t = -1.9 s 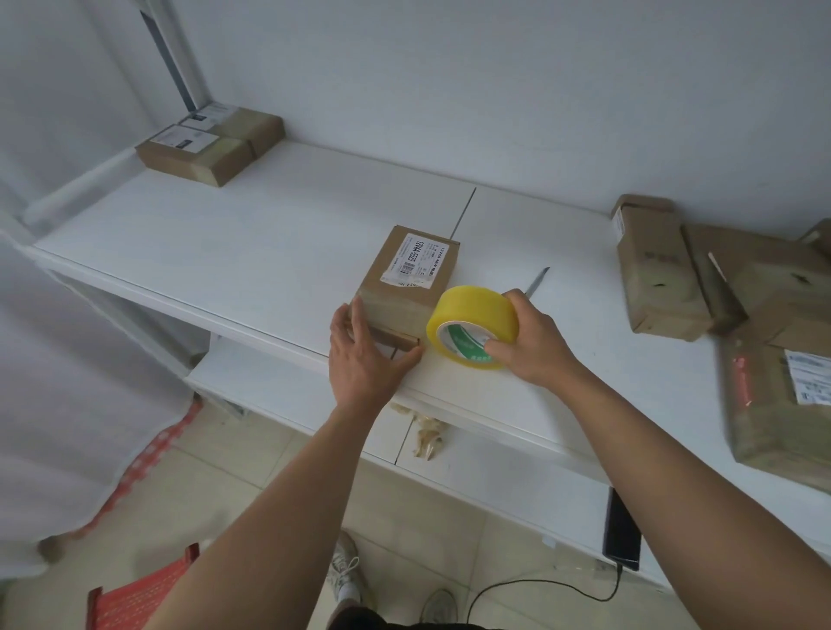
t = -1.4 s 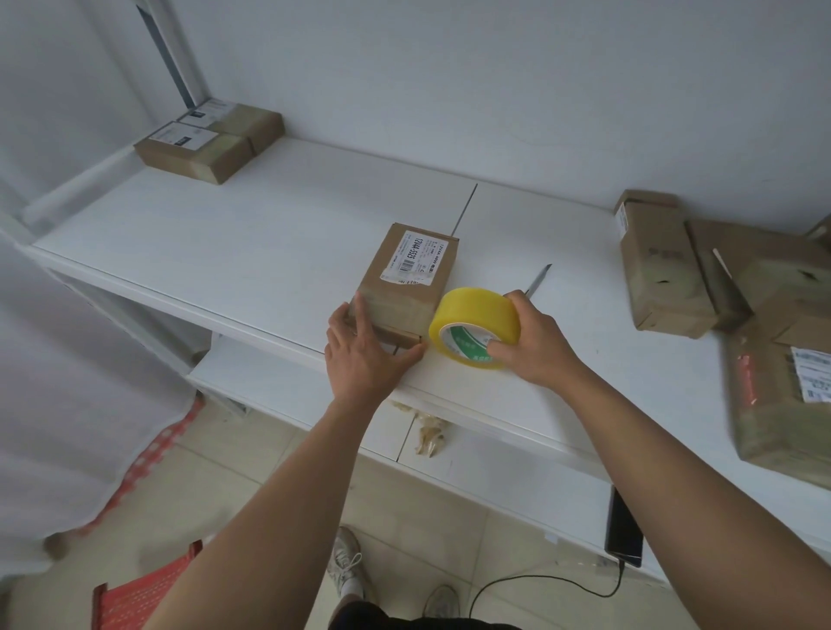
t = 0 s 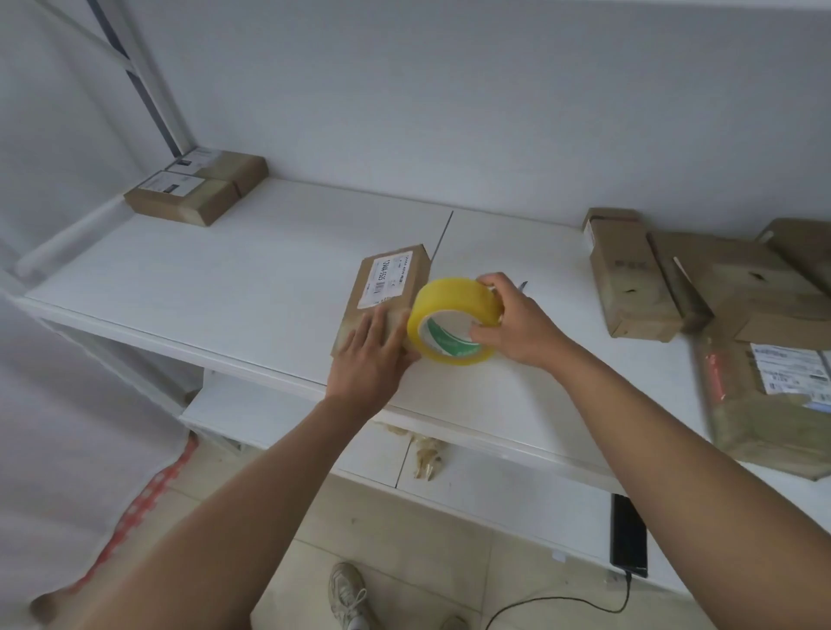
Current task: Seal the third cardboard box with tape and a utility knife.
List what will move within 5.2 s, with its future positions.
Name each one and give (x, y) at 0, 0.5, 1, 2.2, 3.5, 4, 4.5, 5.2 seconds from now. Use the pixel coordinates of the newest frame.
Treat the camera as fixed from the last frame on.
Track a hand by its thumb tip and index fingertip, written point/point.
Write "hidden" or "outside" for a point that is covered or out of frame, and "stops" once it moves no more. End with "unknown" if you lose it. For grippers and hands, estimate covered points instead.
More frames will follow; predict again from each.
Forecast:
small cardboard box with white labels: (382, 299) (347, 238) (335, 336) (349, 295) (371, 274) (355, 296) stops
yellow tape roll: (453, 321) (358, 288) (335, 281) (409, 320) (336, 301) (382, 313) (424, 334) (424, 340)
left hand: (418, 351)/(405, 316) (349, 333)/(342, 322) (355, 331)/(326, 320) (353, 346)/(353, 310) (377, 349)/(306, 312) (377, 351)/(302, 317) (379, 353)/(329, 313) (381, 353)/(329, 316)
right hand: (467, 332)/(472, 287) (365, 295)/(357, 235) (353, 306)/(363, 264) (426, 331)/(436, 304) (337, 323)/(364, 290) (395, 331)/(408, 301) (434, 333)/(410, 291) (422, 331)/(400, 296)

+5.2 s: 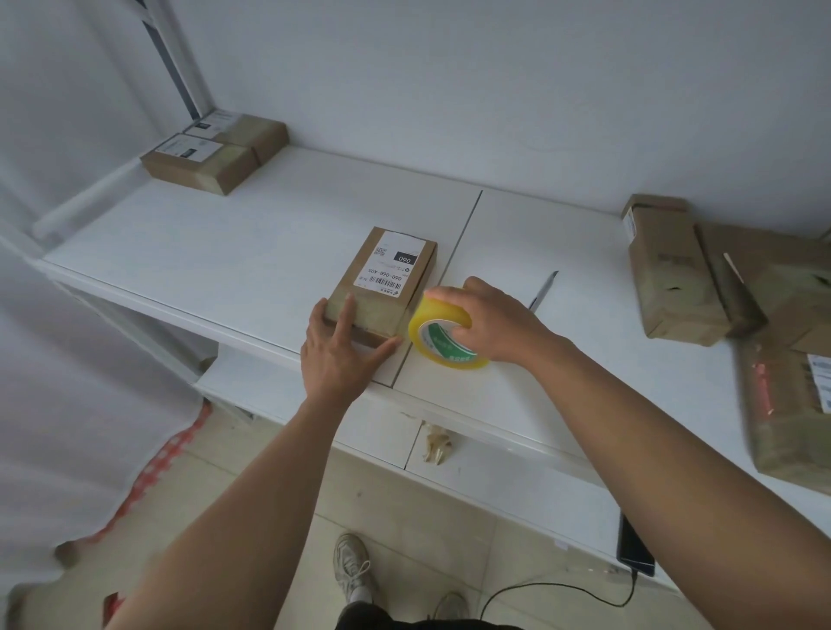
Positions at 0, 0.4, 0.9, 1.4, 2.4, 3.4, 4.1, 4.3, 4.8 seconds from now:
small cardboard box with white labels: (382, 284) (383, 283) (383, 282) (384, 282) (382, 287) (381, 275) (386, 280) (386, 278) (407, 277)
yellow tape roll: (449, 330) (445, 332) (449, 332) (456, 329) (602, 372) (580, 375) stops
slim metal utility knife: (543, 292) (543, 292) (543, 292) (543, 292) (543, 292) (540, 301) (517, 214) (441, 181) (487, 231)
left hand: (403, 340)/(349, 298) (398, 339)/(393, 306) (397, 346)/(400, 303) (395, 347)/(399, 293) (410, 318)/(402, 298) (398, 305)/(392, 282) (394, 308)/(380, 271) (400, 307)/(380, 271) (403, 301)/(394, 273)
right hand: (448, 321)/(426, 282) (447, 326)/(420, 287) (457, 346)/(448, 271) (462, 359)/(481, 328) (577, 351)/(564, 325) (532, 302)/(530, 288) (511, 211)/(508, 211) (437, 188)/(433, 182) (473, 245)/(468, 248)

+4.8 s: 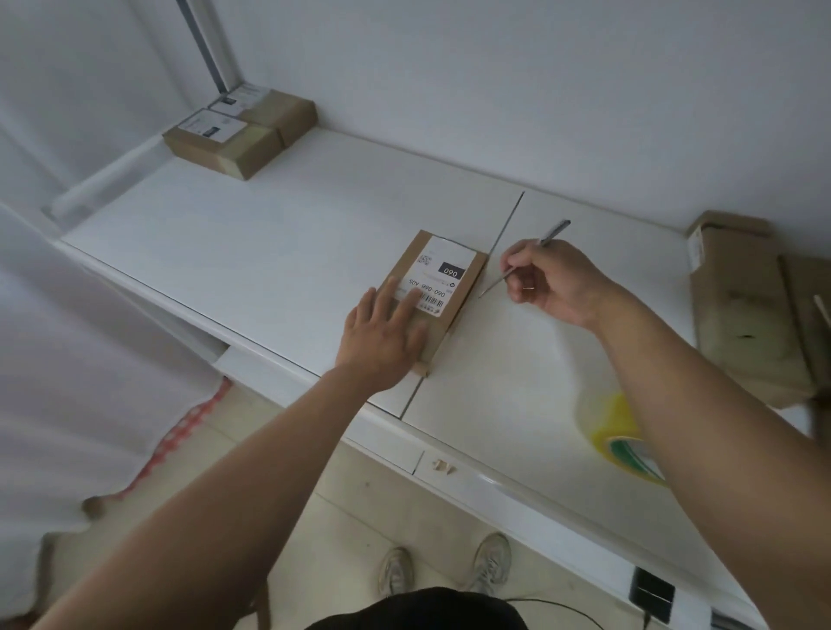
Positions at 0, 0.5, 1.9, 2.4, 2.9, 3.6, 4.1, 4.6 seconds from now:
small cardboard box with white labels: (428, 294) (429, 296) (428, 295) (414, 285) (406, 289) (406, 289) (410, 288) (416, 243)
slim metal utility knife: (526, 257) (490, 292) (476, 303) (509, 316) (504, 325) (555, 312) stops
left hand: (421, 322)/(414, 287) (416, 317)/(414, 286) (419, 314)/(413, 284) (438, 334)/(403, 276) (497, 410)/(480, 380) (498, 431)/(491, 369) (385, 292)/(346, 271) (403, 279)/(372, 273)
right hand: (506, 266)/(501, 273) (475, 296)/(470, 309) (479, 341)/(480, 317) (509, 352)/(506, 333) (510, 358)/(501, 345) (557, 331)/(549, 308) (447, 297)/(468, 336) (428, 277)/(449, 281)

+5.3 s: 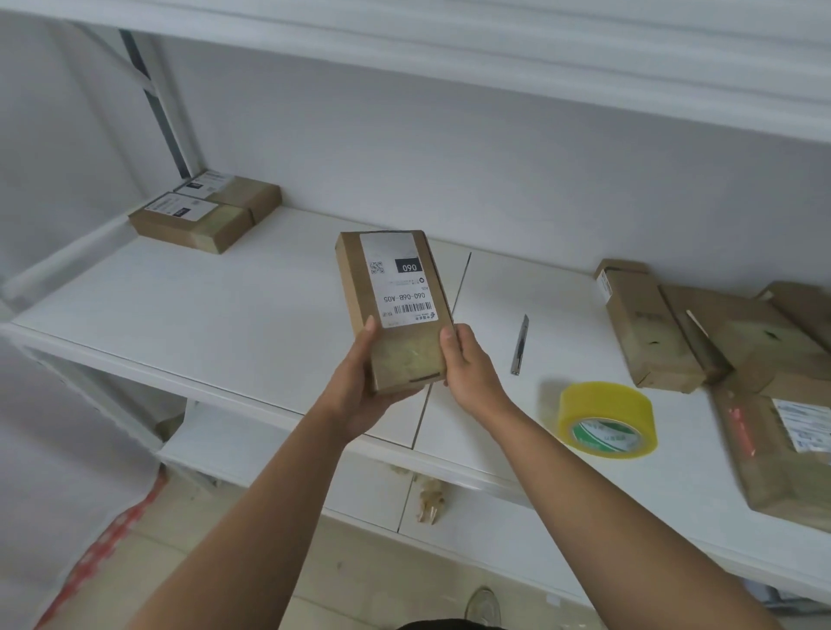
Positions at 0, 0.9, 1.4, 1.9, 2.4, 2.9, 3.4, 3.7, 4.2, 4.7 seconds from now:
small cardboard box with white labels: (393, 309) (376, 313) (400, 320) (396, 343) (319, 344) (192, 315) (196, 299) (190, 273) (165, 258) (179, 263)
left hand: (377, 320)/(408, 319) (391, 349)/(416, 328) (410, 352)/(445, 336) (408, 369)/(441, 353) (270, 376)/(349, 365) (65, 328)/(145, 354) (131, 296)/(142, 309) (129, 257)/(135, 281) (114, 227)/(142, 245) (71, 250)/(83, 245)
right hand: (446, 328)/(438, 343) (420, 301)/(447, 294) (445, 302)/(460, 273) (463, 327)/(474, 303) (370, 334)/(381, 313) (172, 319)/(149, 344) (172, 286)/(193, 304) (182, 252)/(197, 266) (136, 286)/(162, 254) (158, 246)/(194, 249)

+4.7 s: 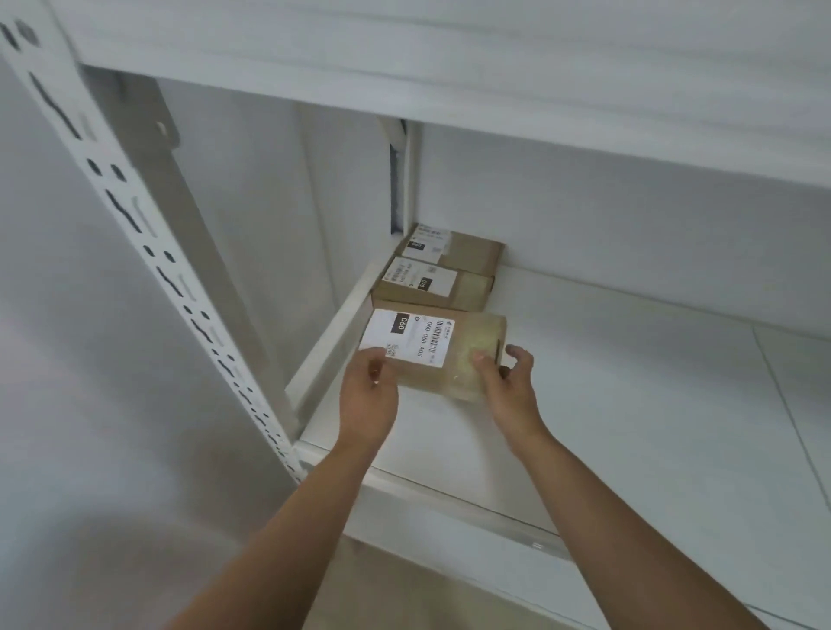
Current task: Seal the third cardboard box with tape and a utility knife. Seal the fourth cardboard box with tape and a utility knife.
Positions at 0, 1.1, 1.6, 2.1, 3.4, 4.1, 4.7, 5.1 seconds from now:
small cardboard box with white labels: (431, 348) (410, 339) (393, 334) stops
left hand: (388, 364)/(394, 355) (438, 378)/(425, 340) (799, 514)/(774, 475) outside outside outside outside outside
right hand: (477, 354)/(498, 350) (494, 371)/(507, 364) outside/(809, 489) outside outside outside outside outside

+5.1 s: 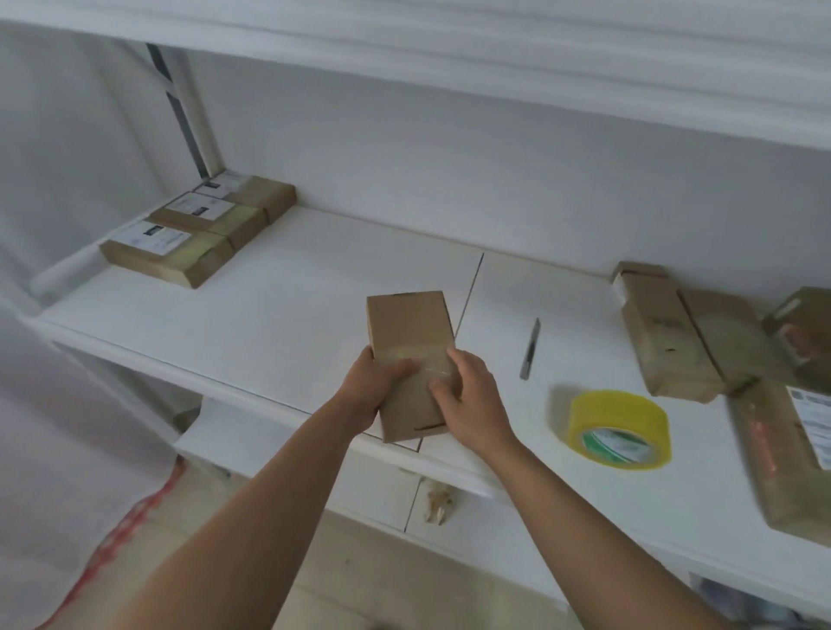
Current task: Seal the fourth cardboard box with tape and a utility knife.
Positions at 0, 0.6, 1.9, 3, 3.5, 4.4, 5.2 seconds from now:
yellow tape roll: (618, 429) (618, 429) (621, 421) (619, 420) (620, 420) (635, 421) (590, 415)
plain brown cardboard box: (414, 364) (394, 363) (459, 350) stops
left hand: (425, 363)/(408, 352) (388, 355)/(365, 341) (524, 412)/(534, 399) (500, 390)/(506, 396) (489, 393)/(495, 390) (490, 371)/(503, 375) (507, 366)/(510, 365)
right hand: (436, 377)/(449, 345) (414, 385)/(421, 357) (587, 379)/(597, 383) (589, 388)/(624, 403) (592, 388)/(631, 403) (601, 386)/(629, 409) (535, 332)/(527, 328)

